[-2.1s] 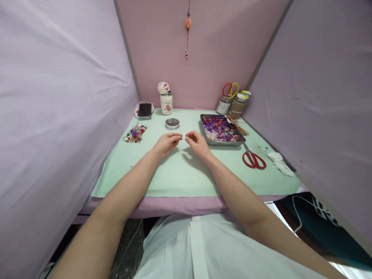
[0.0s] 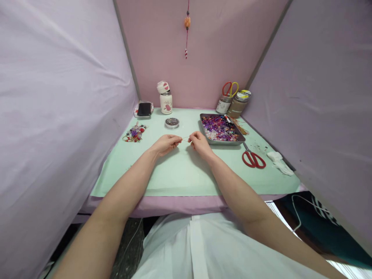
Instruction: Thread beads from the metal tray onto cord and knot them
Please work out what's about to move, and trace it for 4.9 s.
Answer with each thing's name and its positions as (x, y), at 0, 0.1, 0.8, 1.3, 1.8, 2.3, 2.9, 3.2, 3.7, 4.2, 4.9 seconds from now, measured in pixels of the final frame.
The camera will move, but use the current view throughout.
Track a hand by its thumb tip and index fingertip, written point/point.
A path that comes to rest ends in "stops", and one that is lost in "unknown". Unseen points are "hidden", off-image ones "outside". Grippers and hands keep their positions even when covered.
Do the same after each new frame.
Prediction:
thin tan cord with small red beads: (185, 139) (185, 138) (187, 139) (186, 138) (182, 137) (181, 143) (181, 141) (181, 145) (178, 145) (177, 142) (176, 146)
left hand: (183, 138)/(181, 141) (183, 139)/(181, 141) (179, 135)/(183, 140) (182, 137)/(183, 142) (176, 135)/(174, 137) (181, 140)/(179, 143) (173, 140)/(172, 142) (173, 145)/(173, 144) (165, 143)/(167, 143) (162, 140)/(163, 140) (166, 141)/(167, 136)
right hand: (190, 136)/(192, 138) (190, 136)/(192, 138) (191, 134)/(193, 137) (190, 134)/(192, 137) (191, 136)/(191, 137) (184, 141)/(181, 137) (191, 140)/(189, 142) (192, 144)/(190, 146) stops

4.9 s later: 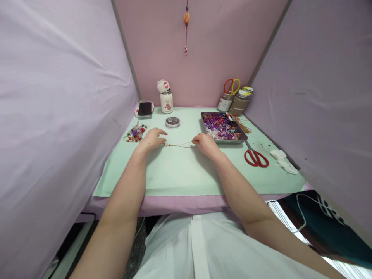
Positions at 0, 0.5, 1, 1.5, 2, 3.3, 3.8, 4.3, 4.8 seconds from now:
left hand: (166, 140)/(168, 136) (185, 141)/(185, 138) (185, 140)/(184, 141) (183, 137)/(181, 138) (182, 137)/(181, 139) (178, 131)/(175, 133) (178, 131)/(176, 133) (181, 132)/(180, 133) (182, 135)/(181, 135)
right hand: (194, 141)/(192, 144) (188, 141)/(185, 142) (187, 139)/(186, 141) (219, 125)/(215, 125) (213, 131)/(210, 132) unknown

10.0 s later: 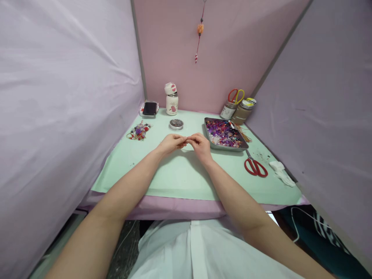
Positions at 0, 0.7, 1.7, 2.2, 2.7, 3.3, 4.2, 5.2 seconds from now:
left hand: (188, 137)/(187, 141) (179, 145)/(182, 145) (187, 143)/(187, 144) (188, 146)/(189, 147) (189, 141)/(188, 139) stops
right hand: (188, 139)/(187, 140) (200, 133)/(198, 134) (189, 140)/(186, 140) (190, 139)/(188, 140) (189, 139)/(189, 140) (189, 138)/(191, 141) (188, 139)/(188, 140) (190, 142)/(188, 142)

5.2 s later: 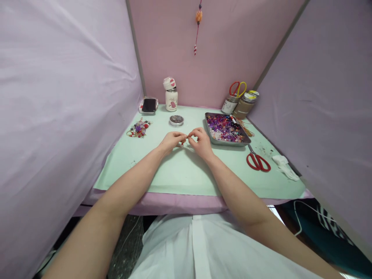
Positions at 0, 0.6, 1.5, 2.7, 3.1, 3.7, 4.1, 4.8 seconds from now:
right hand: (190, 138)/(188, 138) (189, 136)/(188, 136) (192, 137)/(193, 137) (194, 130)/(194, 132) (190, 133)/(192, 136) (188, 138)/(186, 134) stops

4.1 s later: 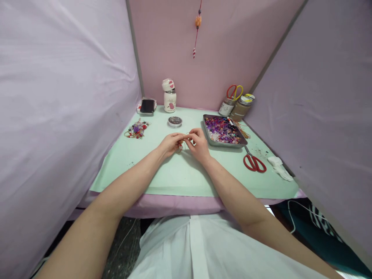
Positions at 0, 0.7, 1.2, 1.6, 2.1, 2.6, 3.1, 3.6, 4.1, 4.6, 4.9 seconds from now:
right hand: (186, 139)/(184, 138) (186, 140)/(184, 138) (188, 139)/(185, 136) (187, 140)/(182, 140) (187, 138)/(187, 138) (189, 136)/(189, 138) (189, 136)/(190, 137) (190, 135)/(194, 131) (189, 136)/(191, 134) stops

